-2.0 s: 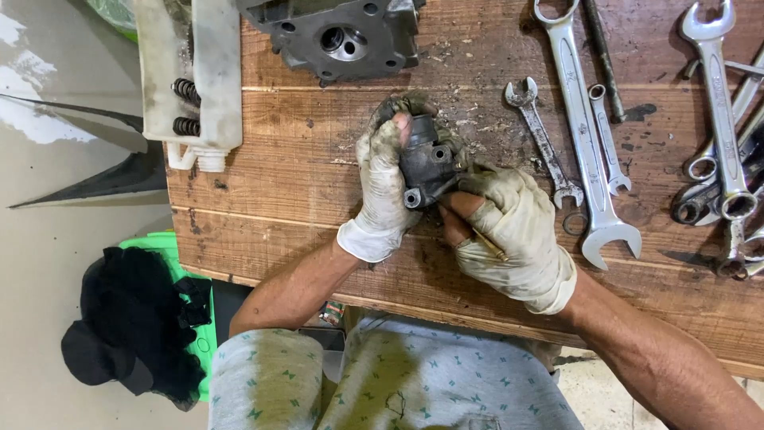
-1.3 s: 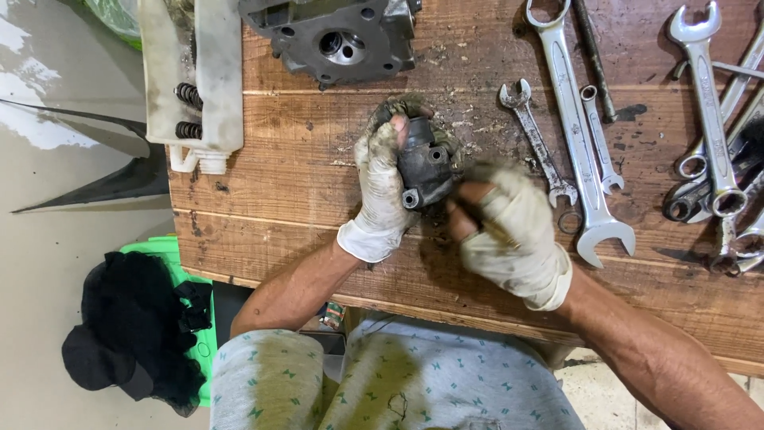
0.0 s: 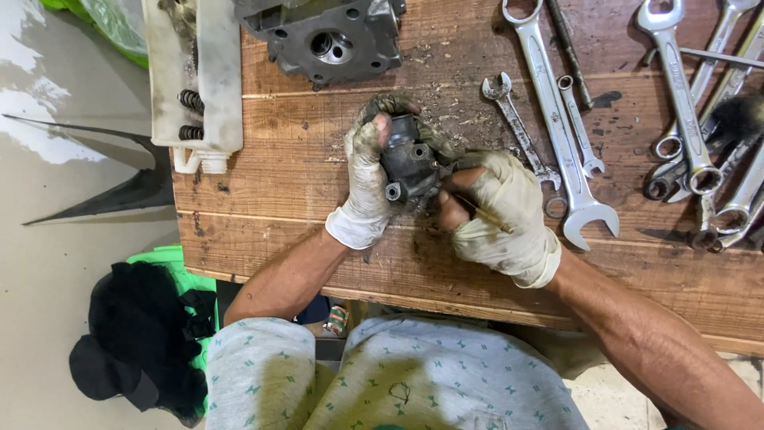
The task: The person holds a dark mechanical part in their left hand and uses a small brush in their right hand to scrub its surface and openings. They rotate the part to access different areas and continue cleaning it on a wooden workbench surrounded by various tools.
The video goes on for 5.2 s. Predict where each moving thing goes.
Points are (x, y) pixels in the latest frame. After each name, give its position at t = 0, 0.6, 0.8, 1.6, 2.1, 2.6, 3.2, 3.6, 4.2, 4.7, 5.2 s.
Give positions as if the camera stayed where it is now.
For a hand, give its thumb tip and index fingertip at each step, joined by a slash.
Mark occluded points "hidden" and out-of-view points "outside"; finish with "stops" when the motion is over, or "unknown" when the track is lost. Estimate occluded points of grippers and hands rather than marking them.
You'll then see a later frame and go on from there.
thin brass-handled brush: (466, 207) (459, 228) (457, 223) (464, 215) (495, 215) (465, 220) (495, 202) (501, 194) (491, 194) (488, 194) (485, 198)
left hand: (393, 117)/(414, 111) (391, 118)/(404, 112) (386, 126)/(384, 128) (394, 118)/(406, 111) (390, 118)/(400, 114) (394, 126)/(404, 120) (393, 116)/(406, 112) (381, 110)/(410, 103) (387, 111)/(422, 111) stops
right hand: (448, 187)/(448, 186) (437, 199)/(434, 198) (437, 198)/(433, 195) (432, 191)/(431, 179) (467, 187)/(472, 184) (438, 194)/(442, 193) (471, 179)/(472, 176) (467, 169)/(467, 167) (459, 177)/(461, 169) (459, 173)/(460, 167) (457, 168)/(459, 158)

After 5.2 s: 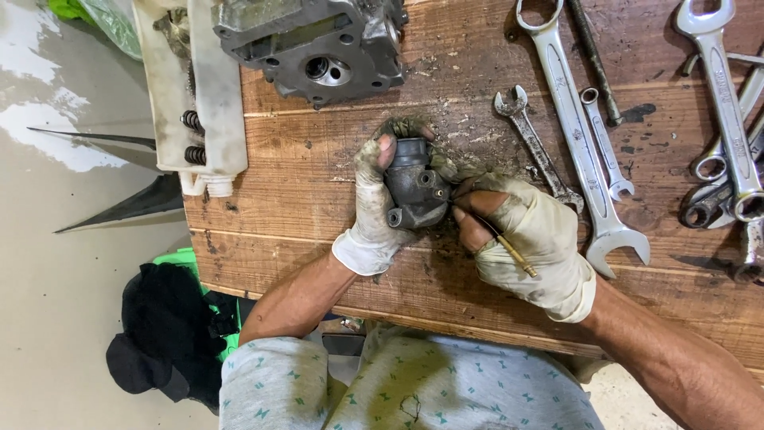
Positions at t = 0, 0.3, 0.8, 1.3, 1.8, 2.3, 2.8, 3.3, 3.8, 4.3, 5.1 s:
thin brass-handled brush: (494, 235) (510, 225) (501, 226) (501, 224) (509, 223) (532, 225) (540, 221) (542, 208) (508, 213) (501, 228) (491, 237)
left hand: (390, 136)/(428, 135) (394, 130)/(432, 131) (397, 129)/(432, 126) (398, 123)/(441, 126) (406, 125)/(435, 124) (395, 124)/(448, 132) (406, 116)/(456, 132) (409, 115)/(457, 131) (414, 114)/(459, 138) (412, 119)/(460, 147) (415, 120)/(458, 152)
right hand: (464, 201)/(465, 192) (461, 203)/(462, 193) (464, 198)/(465, 183) (462, 200)/(463, 183) (463, 214)/(467, 193) (485, 211)/(500, 199) (477, 199)/(482, 179) (490, 196)/(488, 192) (466, 205)/(460, 200) (475, 201)/(477, 194) (471, 215)/(471, 203)

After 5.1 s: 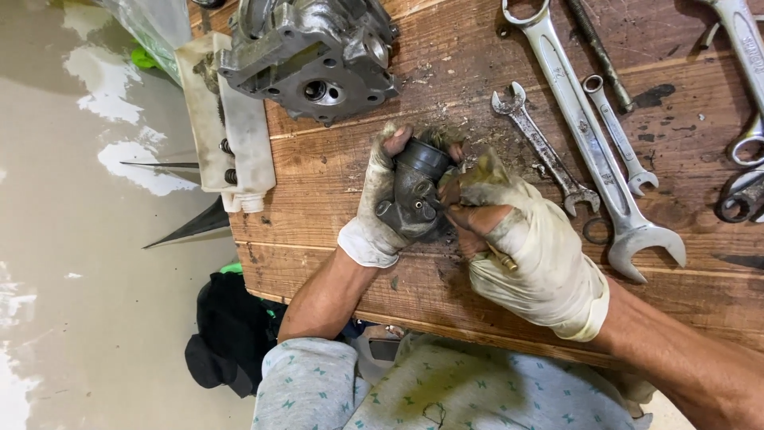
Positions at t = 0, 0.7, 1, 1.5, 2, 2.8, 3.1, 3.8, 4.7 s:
thin brass-handled brush: (487, 242) (480, 250) (489, 231) (481, 235) (494, 212) (498, 232) (495, 236) (494, 247) (498, 225)
left hand: (409, 130)/(455, 157) (410, 130)/(458, 155) (408, 129)/(460, 156) (423, 131)/(459, 142) (427, 128)/(452, 149) (425, 125)/(468, 156) (428, 128)/(468, 155) (428, 126)/(472, 157) (431, 129)/(462, 148)
right hand: (467, 221)/(462, 210) (458, 232)/(453, 216) (457, 215)/(463, 206) (488, 207)/(462, 210) (457, 206)/(476, 203) (474, 211)/(471, 205) (461, 214)/(462, 214) (469, 216)/(465, 212) (467, 214)/(471, 212)

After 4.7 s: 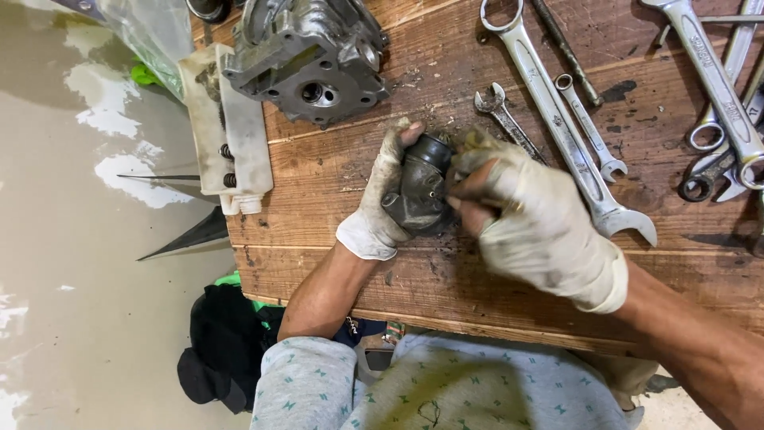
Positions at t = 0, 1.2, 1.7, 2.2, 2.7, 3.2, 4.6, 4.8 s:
dark metal intake elbow: (420, 184) (415, 306) (421, 207) (415, 186) (420, 183) stops
thin brass-handled brush: (483, 207) (527, 177) (525, 155) (520, 165) (508, 191) (495, 183) (497, 183) (482, 211)
left hand: (421, 125)/(450, 143) (398, 254)/(467, 262) (402, 155)/(439, 154) (386, 125)/(443, 137) (400, 123)/(452, 140) (405, 122)/(452, 142) (421, 124)/(459, 147) (415, 123)/(455, 145)
right hand: (455, 199)/(458, 195) (492, 206)/(516, 197) (483, 168)/(492, 162) (483, 163)/(496, 157) (474, 185)/(478, 178) (450, 187)/(457, 177) (465, 182)/(467, 181) (451, 191)/(456, 191)

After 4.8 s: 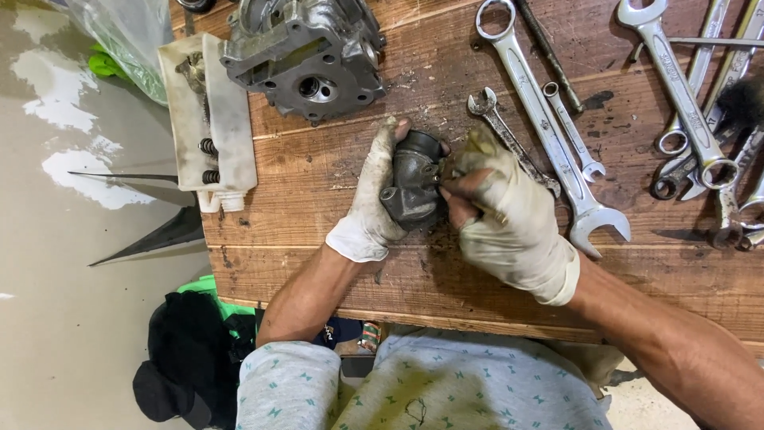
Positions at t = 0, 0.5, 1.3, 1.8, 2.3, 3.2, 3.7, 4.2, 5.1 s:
dark metal intake elbow: (414, 180) (413, 180) (414, 180) (416, 179) (417, 179) (417, 178) (422, 243) (410, 285) (397, 184)
thin brass-handled brush: (477, 204) (483, 196) (485, 186) (485, 190) (482, 198) (477, 204) (572, 162) (508, 181) (504, 196)
left hand: (408, 122)/(445, 145) (408, 123)/(446, 147) (408, 121)/(445, 147) (412, 124)/(450, 146) (411, 124)/(447, 144) (411, 125)/(448, 147) (414, 175)/(475, 206) (401, 217)/(463, 248) (374, 136)/(412, 132)
right hand: (447, 185)/(454, 185) (455, 187)/(454, 189) (462, 187)/(460, 184) (458, 181)/(457, 181) (460, 178)/(460, 185) (459, 182)/(451, 188) (522, 143)/(555, 145) (468, 177)/(481, 170) (466, 186)/(478, 176)

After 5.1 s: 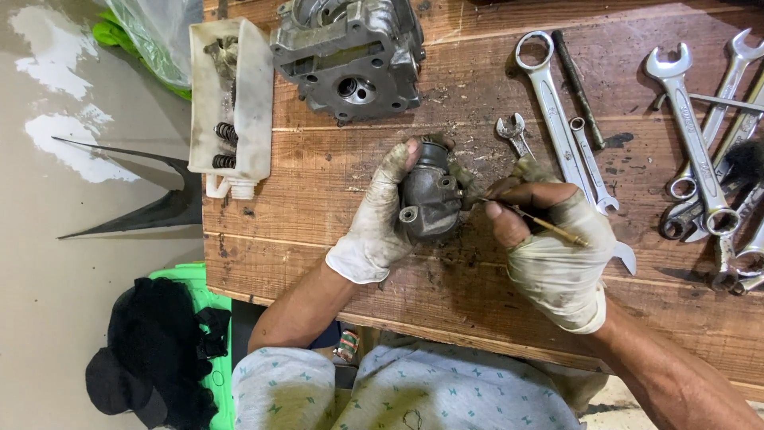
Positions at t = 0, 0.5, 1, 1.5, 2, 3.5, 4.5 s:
thin brass-handled brush: (534, 219) (490, 238) (477, 241) (477, 255) (480, 253) (502, 238) (481, 246)
left hand: (414, 145)/(449, 145) (433, 146)/(453, 156) (434, 149)/(437, 160) (432, 148)/(436, 153) (430, 147)/(435, 154) (433, 150)/(445, 158) (409, 171)/(407, 165)
right hand: (497, 204)/(510, 197) (459, 219)/(467, 218) (456, 223)/(463, 218) (456, 235)/(460, 231) (453, 236)/(462, 229) (475, 222)/(483, 216) (466, 233)/(465, 229)

